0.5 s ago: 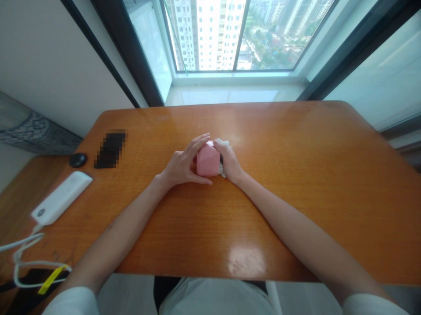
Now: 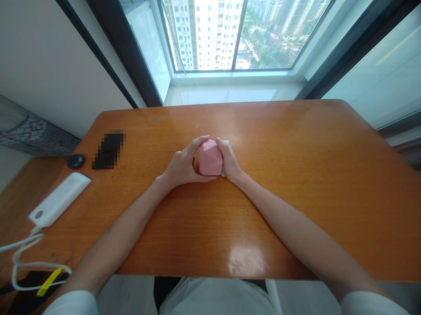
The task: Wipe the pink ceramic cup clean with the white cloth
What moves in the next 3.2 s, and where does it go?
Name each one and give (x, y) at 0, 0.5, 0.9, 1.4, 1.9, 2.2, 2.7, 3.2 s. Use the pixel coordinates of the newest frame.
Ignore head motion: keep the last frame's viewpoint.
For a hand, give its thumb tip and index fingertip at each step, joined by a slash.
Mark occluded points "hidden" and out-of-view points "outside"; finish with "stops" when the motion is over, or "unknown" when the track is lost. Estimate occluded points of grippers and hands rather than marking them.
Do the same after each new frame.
left hand: (214, 179)/(207, 139) (211, 186)/(207, 138) (212, 177)/(205, 141) (211, 186)/(206, 137) (212, 179)/(205, 140) (212, 168)/(207, 144) (209, 181)/(206, 139) (213, 174)/(207, 142)
right hand: (217, 136)/(212, 153) (214, 137)/(212, 152) stops

